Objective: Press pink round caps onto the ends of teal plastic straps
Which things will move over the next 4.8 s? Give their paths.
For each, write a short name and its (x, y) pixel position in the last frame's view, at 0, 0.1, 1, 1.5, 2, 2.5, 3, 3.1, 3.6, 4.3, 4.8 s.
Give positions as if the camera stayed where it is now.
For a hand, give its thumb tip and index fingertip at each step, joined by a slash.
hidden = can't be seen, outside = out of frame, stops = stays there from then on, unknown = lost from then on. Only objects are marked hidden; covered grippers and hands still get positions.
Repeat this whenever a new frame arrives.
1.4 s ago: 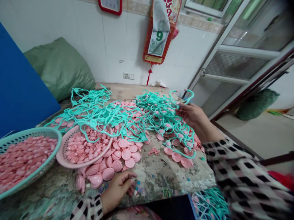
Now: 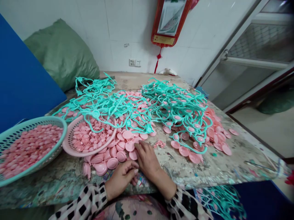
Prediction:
left hand: (139, 170)/(139, 170) (138, 170)/(138, 171) (139, 171)/(139, 175) (139, 171)/(139, 174) (138, 173)/(139, 177) (136, 173)/(137, 177) (133, 168)/(133, 170) (132, 168)/(133, 171) (132, 171)/(134, 174) (137, 177)/(138, 182) (135, 175)/(136, 180)
right hand: (139, 152)/(134, 144) (139, 153)/(134, 146) (138, 155)/(134, 145) (137, 156)/(132, 149) (135, 157)/(133, 147) (136, 156)/(135, 146) (139, 152)/(136, 146) (139, 152)/(135, 146) (136, 152)/(140, 139) (138, 153)/(137, 143) (149, 131)/(148, 124)

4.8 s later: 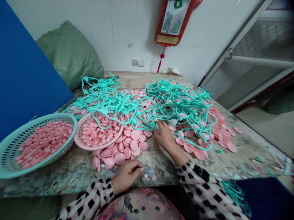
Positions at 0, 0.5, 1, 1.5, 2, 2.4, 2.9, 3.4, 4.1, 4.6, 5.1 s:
teal U-shaped plastic strap: (153, 126) (152, 126) (153, 125) (160, 146) (154, 179) (147, 182) (148, 179) (153, 178) (153, 182) stops
left hand: (143, 168)/(143, 174) (142, 168)/(143, 173) (142, 167)/(143, 172) (142, 164)/(143, 168) (139, 141)/(142, 140) (139, 140)/(137, 149) (145, 143)/(142, 150) (150, 140)/(148, 147) (153, 146)/(150, 153) (154, 150)/(154, 159) (156, 155)/(156, 163)
right hand: (155, 127)/(153, 121) (153, 122)/(152, 121) (152, 119)/(153, 119) (159, 135)/(157, 129) (146, 167)/(143, 166) (167, 149)/(164, 148) (161, 145)/(158, 145) (166, 149)/(162, 144) (154, 154)/(146, 145) (160, 154)/(158, 149) (161, 159)/(159, 154)

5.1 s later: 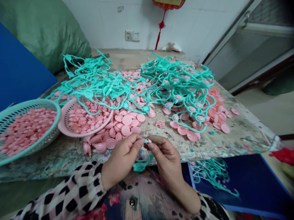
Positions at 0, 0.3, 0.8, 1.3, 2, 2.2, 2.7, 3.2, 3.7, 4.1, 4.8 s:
teal U-shaped plastic strap: (140, 166) (140, 167) (144, 167) (147, 167) (151, 152) (147, 149) (153, 170) (154, 164) (149, 172) (151, 171) (162, 151)
small pink round cap: (149, 141) (150, 143) (154, 148) (154, 153) (159, 163) (159, 161) (163, 154) (162, 155) (159, 145) (164, 152) (164, 152)
left hand: (144, 140)/(144, 148) (144, 142)/(148, 148) (146, 146)/(148, 155) (149, 150)/(144, 165) (154, 164)/(151, 175) (156, 162)/(152, 173) (158, 149)/(151, 164) (158, 152)/(151, 166) (155, 141)/(147, 156) (159, 150)/(153, 165) (160, 159)/(156, 169)
right hand: (149, 144)/(147, 139) (151, 147)/(146, 142) (153, 151)/(148, 153) (152, 157)/(152, 162) (157, 167)/(160, 177) (157, 166)/(160, 176) (161, 159)/(156, 151) (161, 158)/(156, 160) (157, 152)/(152, 145) (162, 157)/(156, 152) (164, 156)/(169, 174)

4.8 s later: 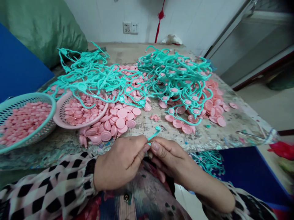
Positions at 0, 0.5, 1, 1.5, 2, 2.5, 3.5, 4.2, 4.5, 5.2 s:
teal U-shaped plastic strap: (150, 139) (150, 149) (148, 151) (139, 165) (132, 152) (129, 152) (130, 157) (128, 159) stops
small pink round cap: (153, 141) (154, 141) (161, 146) (157, 165) (153, 134) (151, 133) hidden hidden hidden hidden
left hand: (147, 146)/(144, 156) (149, 141)/(147, 150) (151, 156)/(154, 156) (143, 140)/(145, 143) (138, 130)/(139, 135) (137, 131)/(137, 135) (136, 137)/(136, 144) (137, 136)/(138, 143) (137, 137)/(138, 143) (132, 135)/(128, 152)
right hand: (151, 143)/(156, 160) (165, 139)/(161, 143) (166, 137)/(163, 136) (150, 142)/(148, 141) (157, 120)/(156, 121) (159, 122)/(157, 121) (138, 141)/(137, 137) (142, 141)/(135, 137) (140, 142)/(137, 137) (139, 145)/(137, 148)

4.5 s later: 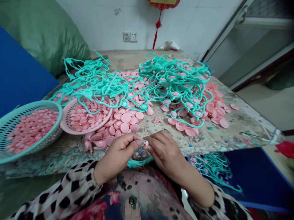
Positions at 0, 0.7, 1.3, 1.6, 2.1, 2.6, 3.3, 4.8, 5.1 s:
teal U-shaped plastic strap: (135, 163) (135, 165) (143, 154) (143, 155) (142, 158) (141, 162) (142, 167) (148, 165) (143, 170)
small pink round cap: (147, 143) (145, 147) (148, 149) (148, 151) (150, 151) (150, 149) (151, 154) hidden (154, 151)
left hand: (143, 141)/(144, 147) (139, 139)/(135, 156) (144, 143)/(142, 160) (142, 141)/(139, 160) (146, 141)/(145, 159) (142, 141)/(140, 156) (146, 150)/(143, 162) (149, 150)/(144, 162) (150, 144)/(143, 159)
right hand: (146, 146)/(143, 141) (145, 149)/(143, 152) (147, 152)/(146, 157) (148, 154)/(144, 155) (148, 152)/(147, 161) (149, 152)/(147, 158) (152, 154)/(148, 152) (153, 154)/(150, 161) (152, 153)/(151, 158)

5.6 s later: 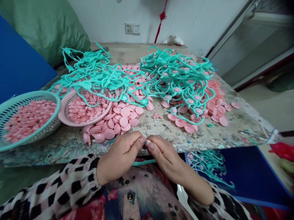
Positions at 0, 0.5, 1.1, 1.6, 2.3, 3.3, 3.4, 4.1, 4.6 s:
teal U-shaped plastic strap: (140, 163) (142, 169) (143, 163) (147, 164) (139, 161) (133, 144) (131, 144) (127, 149) (126, 152)
small pink round cap: hidden hidden hidden hidden hidden (141, 133) (139, 132) (125, 139) (123, 142)
small pink round cap: (148, 142) (151, 150) (152, 150) (153, 153) (149, 143) (126, 135) (123, 135) hidden hidden
left hand: (144, 137)/(140, 149) (147, 145)/(145, 158) (148, 145)/(143, 159) (149, 149)/(144, 162) (145, 138)/(140, 152) (123, 130)/(126, 130) (121, 129)/(125, 130) (124, 139)/(128, 139) (125, 145)/(126, 148)
right hand: (148, 143)/(151, 154) (151, 149)/(152, 164) (151, 151)/(149, 149) (155, 155)/(150, 160) (149, 148)/(146, 145) (148, 137)/(142, 135) (147, 137)/(141, 134) (130, 148)/(128, 151) (131, 146)/(132, 158)

